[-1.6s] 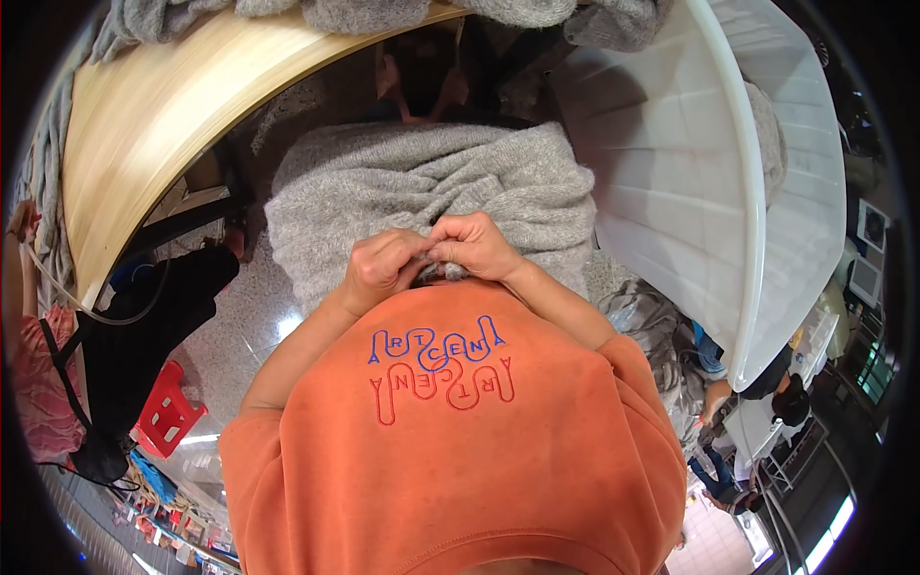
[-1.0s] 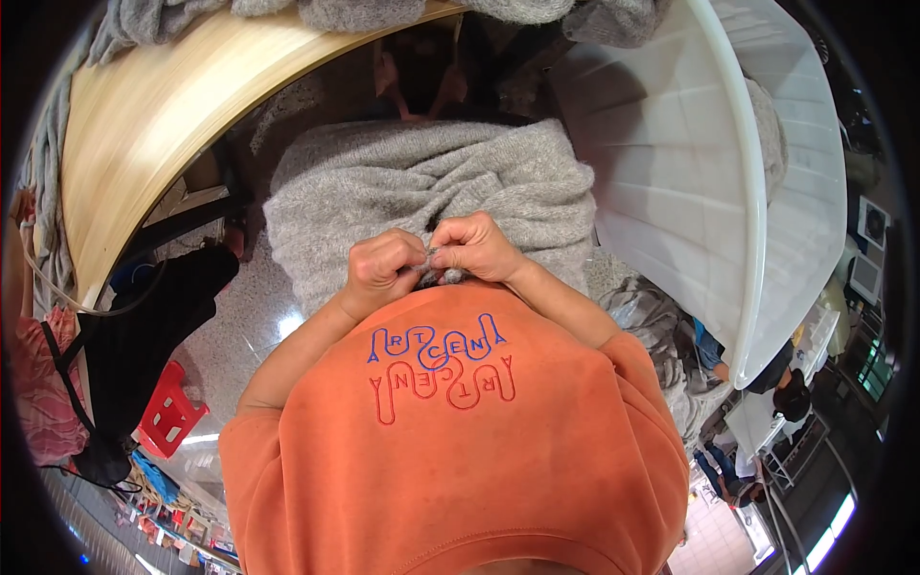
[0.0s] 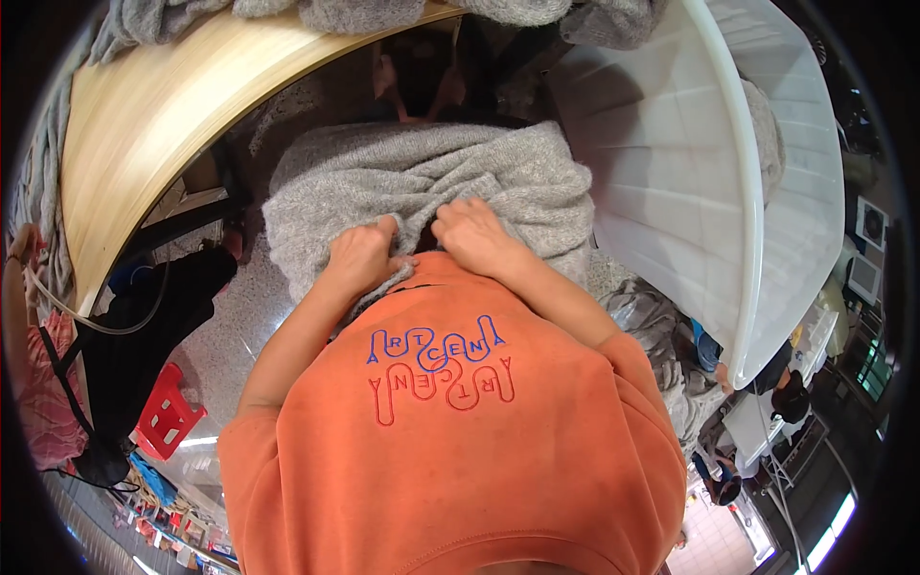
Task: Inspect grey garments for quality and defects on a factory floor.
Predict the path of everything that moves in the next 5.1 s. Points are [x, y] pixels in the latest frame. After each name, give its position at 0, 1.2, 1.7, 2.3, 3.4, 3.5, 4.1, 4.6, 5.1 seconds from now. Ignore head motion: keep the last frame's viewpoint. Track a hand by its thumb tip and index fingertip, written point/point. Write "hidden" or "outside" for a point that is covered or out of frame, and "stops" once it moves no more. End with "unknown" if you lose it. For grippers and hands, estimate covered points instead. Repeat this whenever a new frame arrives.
left hand: [405, 259]/[387, 229] [401, 221]/[405, 216] [435, 241]/[438, 233] [430, 231]/[434, 226] [407, 239]/[413, 229] [402, 238]/[409, 228] [402, 230]/[406, 216] [393, 222]/[398, 218] [377, 227]/[379, 216]
right hand: [454, 237]/[454, 229] [457, 209]/[447, 199] [456, 219]/[449, 200] [460, 236]/[440, 219] [434, 239]/[425, 223] [432, 240]/[428, 226] [428, 230]/[418, 210] [450, 203]/[439, 191] [497, 216]/[476, 195]

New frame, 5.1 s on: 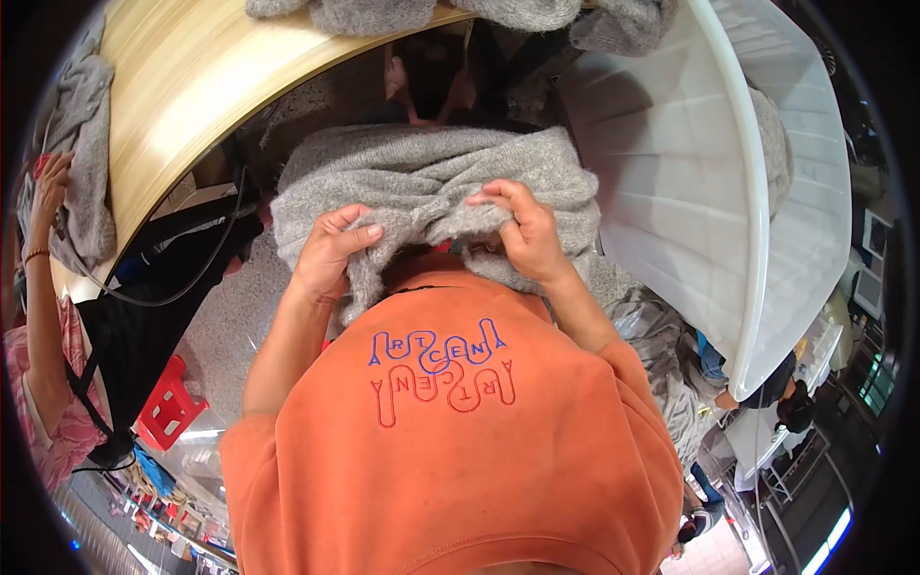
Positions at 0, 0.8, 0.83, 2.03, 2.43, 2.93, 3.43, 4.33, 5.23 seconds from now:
left hand: [382, 228]/[385, 217] [419, 232]/[423, 229] [419, 232]/[423, 227] [401, 234]/[413, 224] [374, 228]/[377, 221] [364, 225]/[361, 234] [378, 217]/[378, 224] [381, 212]/[387, 213] [409, 240]/[411, 233]
right hand: [502, 220]/[482, 199] [438, 243]/[437, 237] [438, 242]/[436, 236] [443, 227]/[432, 223] [462, 201]/[446, 188] [475, 222]/[485, 213] [473, 192]/[472, 182] [487, 242]/[469, 222] [439, 242]/[422, 234]

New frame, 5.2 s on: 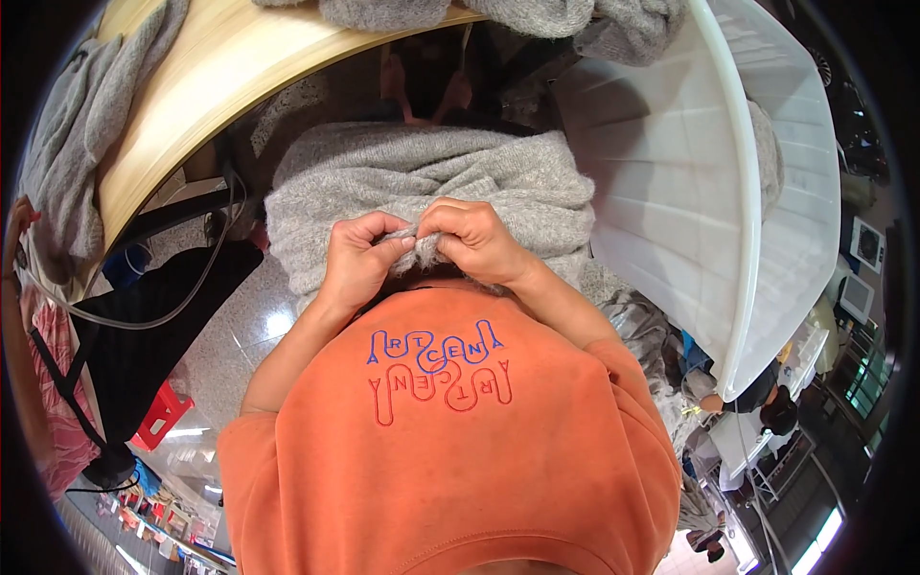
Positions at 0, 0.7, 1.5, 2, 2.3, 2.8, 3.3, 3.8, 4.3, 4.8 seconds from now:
left hand: [409, 240]/[411, 233] [400, 234]/[409, 229] [342, 237]/[345, 236] [407, 232]/[409, 231] [409, 230]/[415, 236] [408, 236]/[409, 233] [406, 231]/[407, 228] stops
right hand: [439, 243]/[423, 235] [429, 233]/[430, 229] [517, 219]/[498, 197] [463, 255]/[439, 249] [439, 254]/[430, 246] [436, 244]/[430, 240] [439, 239]/[422, 223] [438, 241]/[416, 222] [439, 243]/[414, 226] [429, 241]/[430, 236]

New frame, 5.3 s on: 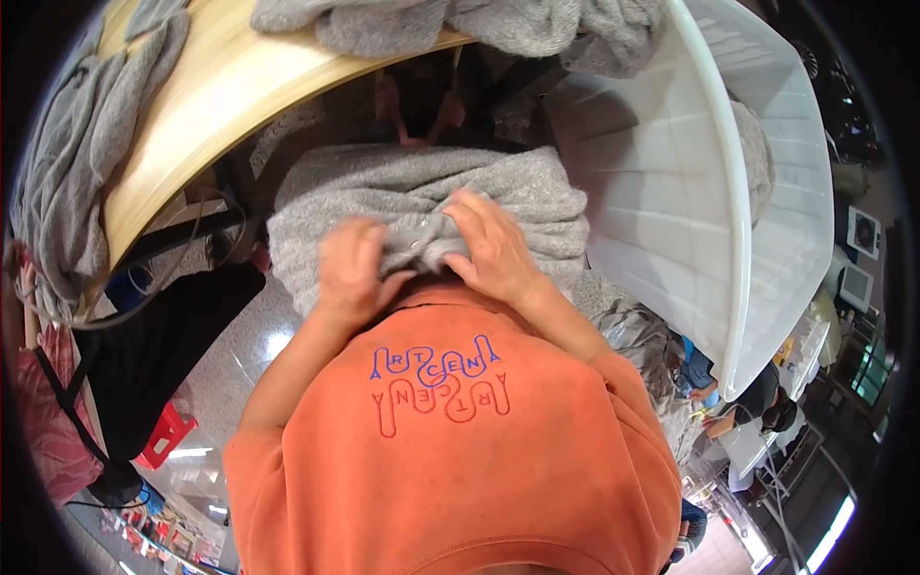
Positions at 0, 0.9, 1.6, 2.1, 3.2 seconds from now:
grey knit cardigan: [428, 208] [839, 161] [755, 150] stops
grey knit cardigan: [371, 24] [371, 24] outside [420, 100] [512, 217]
right hand: [460, 256]/[457, 212] [750, 312]/[768, 291] [493, 209]/[482, 188] [471, 224]/[444, 184] [566, 234]/[577, 218]

